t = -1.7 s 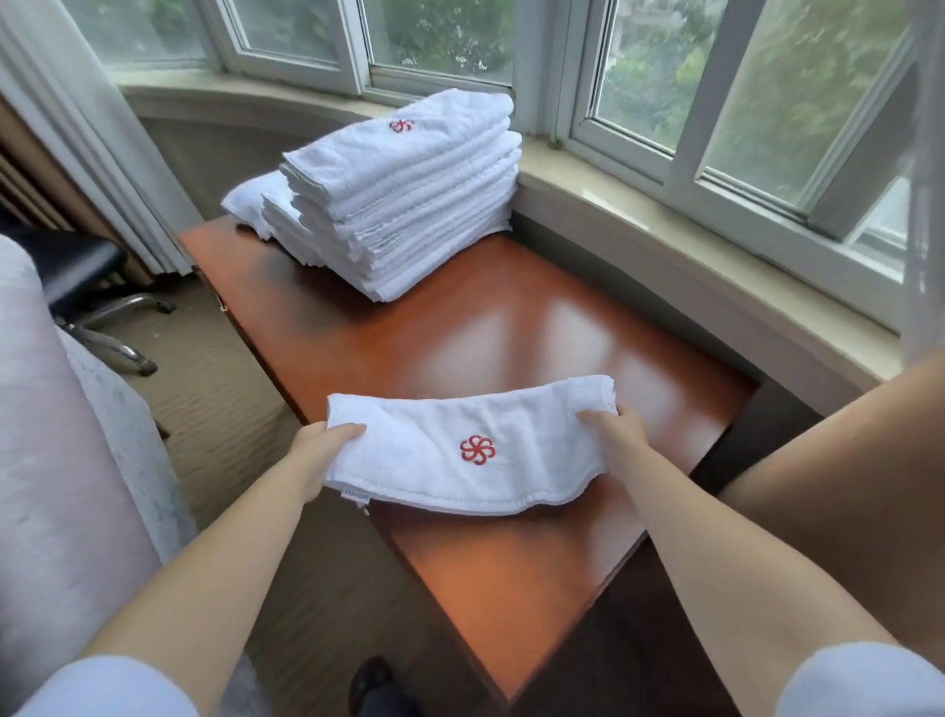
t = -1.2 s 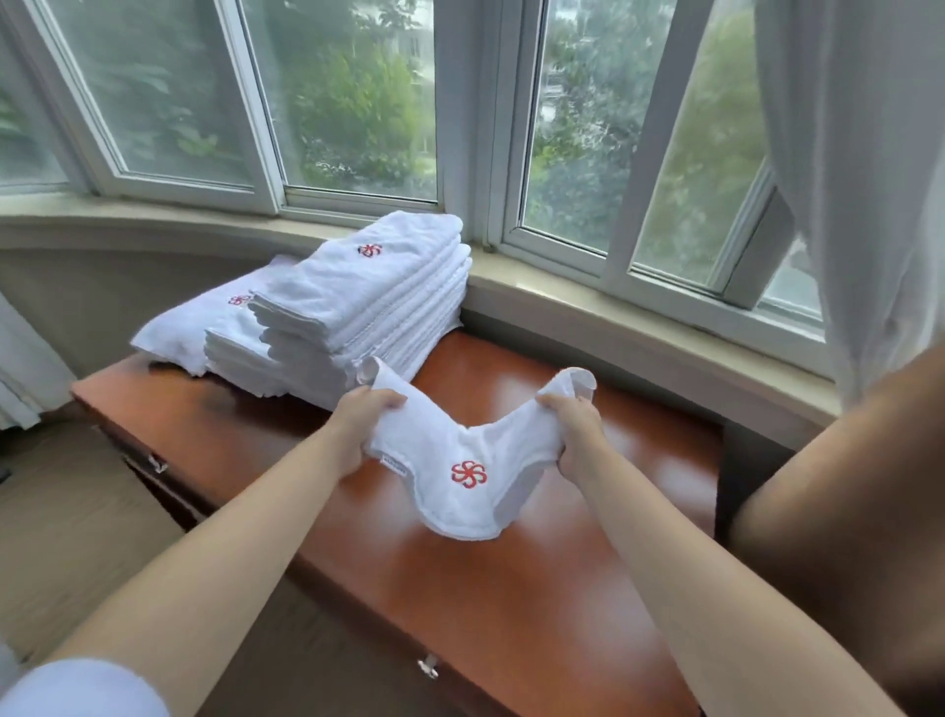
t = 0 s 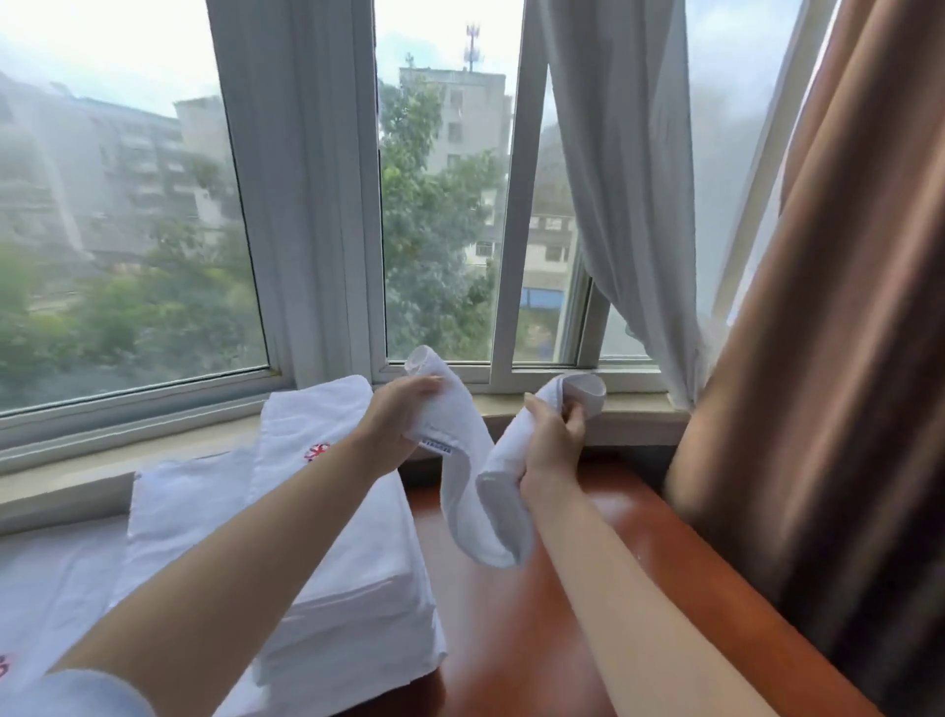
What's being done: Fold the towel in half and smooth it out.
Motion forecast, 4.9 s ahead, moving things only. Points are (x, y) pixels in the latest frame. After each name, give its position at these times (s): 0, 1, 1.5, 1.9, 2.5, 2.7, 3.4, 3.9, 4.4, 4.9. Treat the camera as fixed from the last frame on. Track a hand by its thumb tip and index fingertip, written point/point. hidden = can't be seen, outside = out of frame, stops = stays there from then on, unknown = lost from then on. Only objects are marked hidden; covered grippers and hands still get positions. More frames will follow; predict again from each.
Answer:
white towel with red flower logo: (484, 495) (149, 492) (40, 522) (29, 537) (112, 515) (149, 536) (171, 551) (188, 529) (212, 560) (207, 559)
left hand: (445, 387)/(452, 387) (158, 356)/(178, 357) (85, 393)/(99, 395) (79, 419)/(94, 424) (149, 419)/(144, 429) (165, 450)/(160, 453) (162, 462)/(169, 460) (206, 426)/(208, 418) (220, 463)/(214, 459) (233, 458)/(248, 446)
right hand: (527, 397)/(542, 387) (220, 393)/(242, 382) (102, 440)/(143, 426) (97, 478)/(130, 463) (158, 561)/(151, 557) (163, 634)/(182, 650) (187, 691)/(215, 712) (214, 666)/(203, 676) outside (198, 684)/outside

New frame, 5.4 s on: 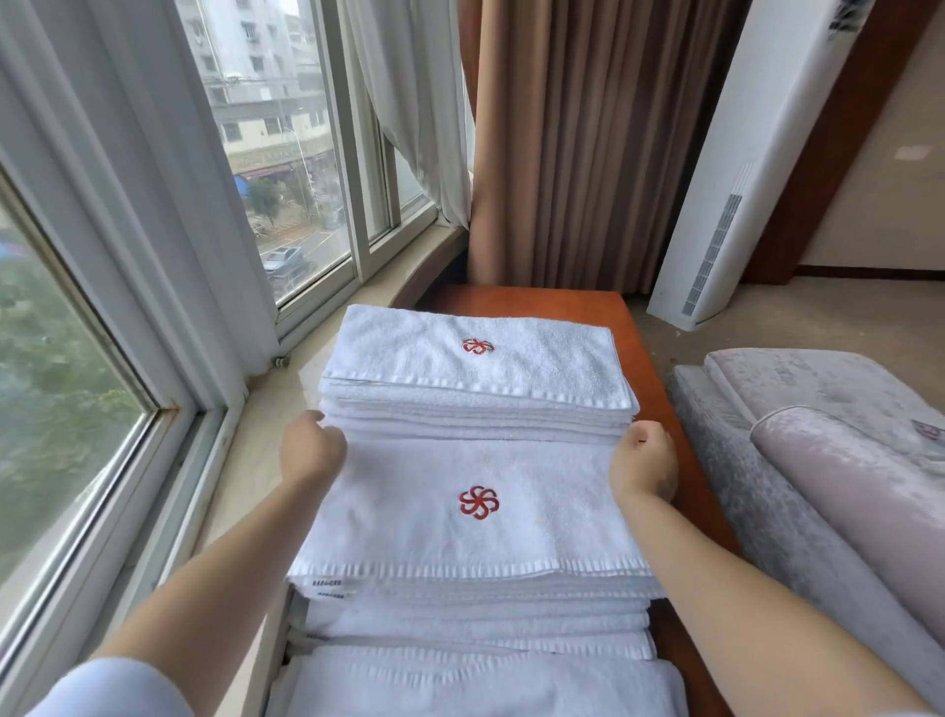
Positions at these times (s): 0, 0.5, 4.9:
white towel with red flower logo: (477, 349) (476, 350) (488, 709)
left hand: (318, 434)/(314, 419) (366, 332)/(356, 350) (308, 713)/(333, 683)
right hand: (641, 432)/(632, 432) (582, 364)/(616, 380) outside/(618, 687)

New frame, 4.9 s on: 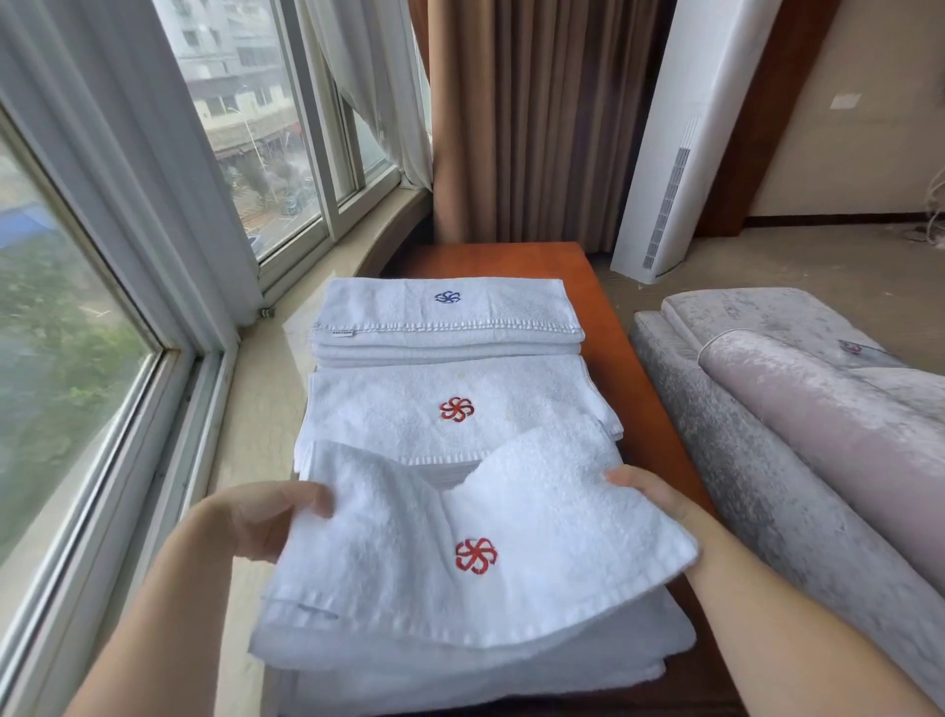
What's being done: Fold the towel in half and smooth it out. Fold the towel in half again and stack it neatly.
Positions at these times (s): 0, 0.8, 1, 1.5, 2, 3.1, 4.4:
white towel with blue flower logo: (447, 300) (447, 300) (447, 300) (447, 300) (447, 300) (447, 285) (450, 276)
left hand: (334, 531)/(349, 529) (342, 509)/(332, 490) (343, 498)/(323, 494) (325, 524)/(324, 512) (371, 432)/(370, 434) (343, 307)/(332, 309) (325, 273)/(332, 271)
right hand: (603, 511)/(571, 507) (589, 495)/(581, 494) (578, 510)/(593, 504) (554, 475)/(598, 467) (554, 424)/(556, 399) (553, 307)/(565, 310) (570, 282)/(577, 286)

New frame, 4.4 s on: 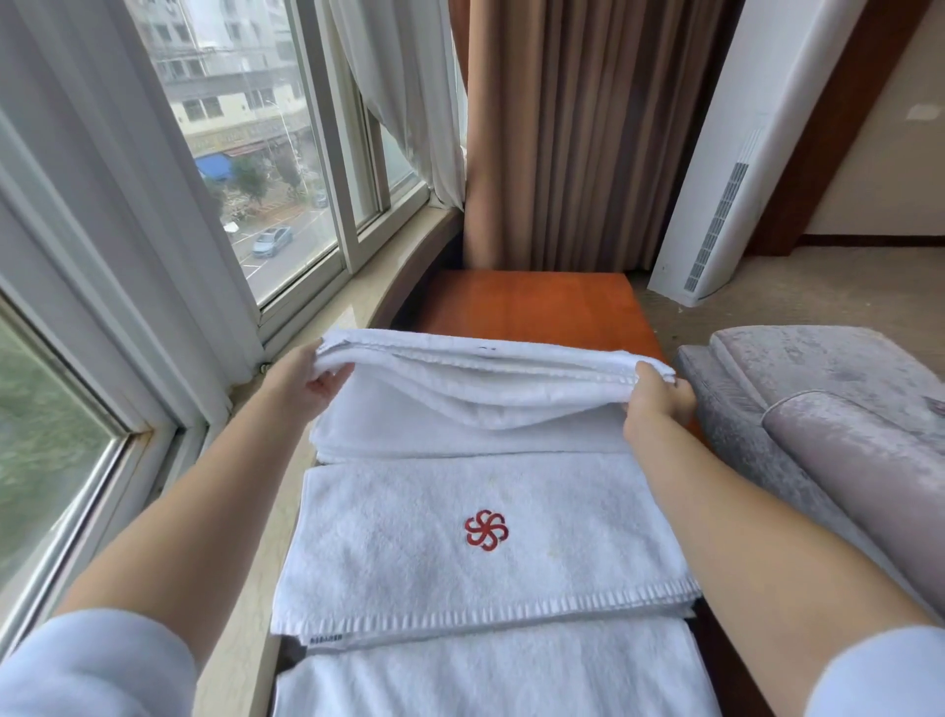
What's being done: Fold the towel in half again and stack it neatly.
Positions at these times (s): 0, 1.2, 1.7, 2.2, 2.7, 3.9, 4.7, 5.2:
white towel with blue flower logo: (487, 362) (479, 399) (472, 373) (460, 455) (475, 526) (492, 665) (511, 674) (511, 674)
left hand: (331, 343)/(340, 341) (382, 394)/(389, 404) (331, 367)/(334, 360) (325, 458)/(333, 472) (314, 498)/(315, 511) (297, 676)/(287, 645) (343, 556)/(339, 536) (357, 425)/(336, 437)
right hand: (638, 365)/(646, 371) (584, 433)/(565, 392) (617, 343)/(609, 338) (588, 442)/(592, 459) (643, 541)/(653, 566) (662, 650)/(684, 616) (628, 540)/(619, 524) (622, 438)/(644, 439)

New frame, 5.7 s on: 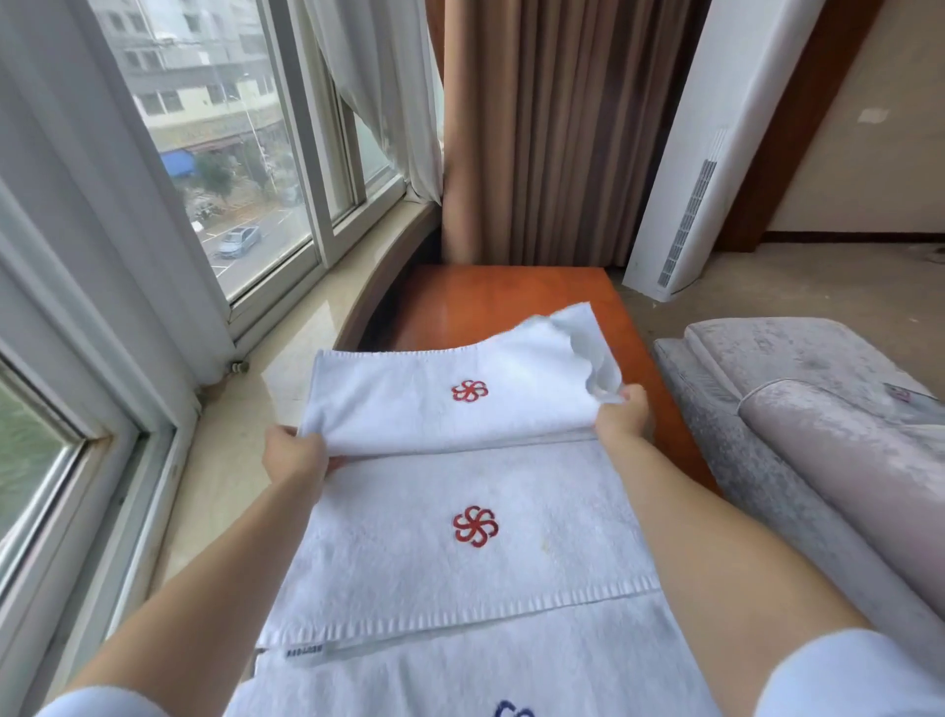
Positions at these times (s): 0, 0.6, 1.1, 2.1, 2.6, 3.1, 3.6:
left hand: (313, 428)/(304, 433) (327, 418)/(336, 387) (383, 400)/(373, 411) (523, 402)/(507, 387) (539, 479)/(510, 458) (534, 500)/(503, 484) (516, 495)/(486, 484)
right hand: (609, 411)/(608, 394) (584, 398)/(574, 366) (569, 382)/(576, 376) (646, 398)/(647, 383) (627, 420)/(614, 410) (581, 419)/(566, 416) (566, 446)/(542, 419)

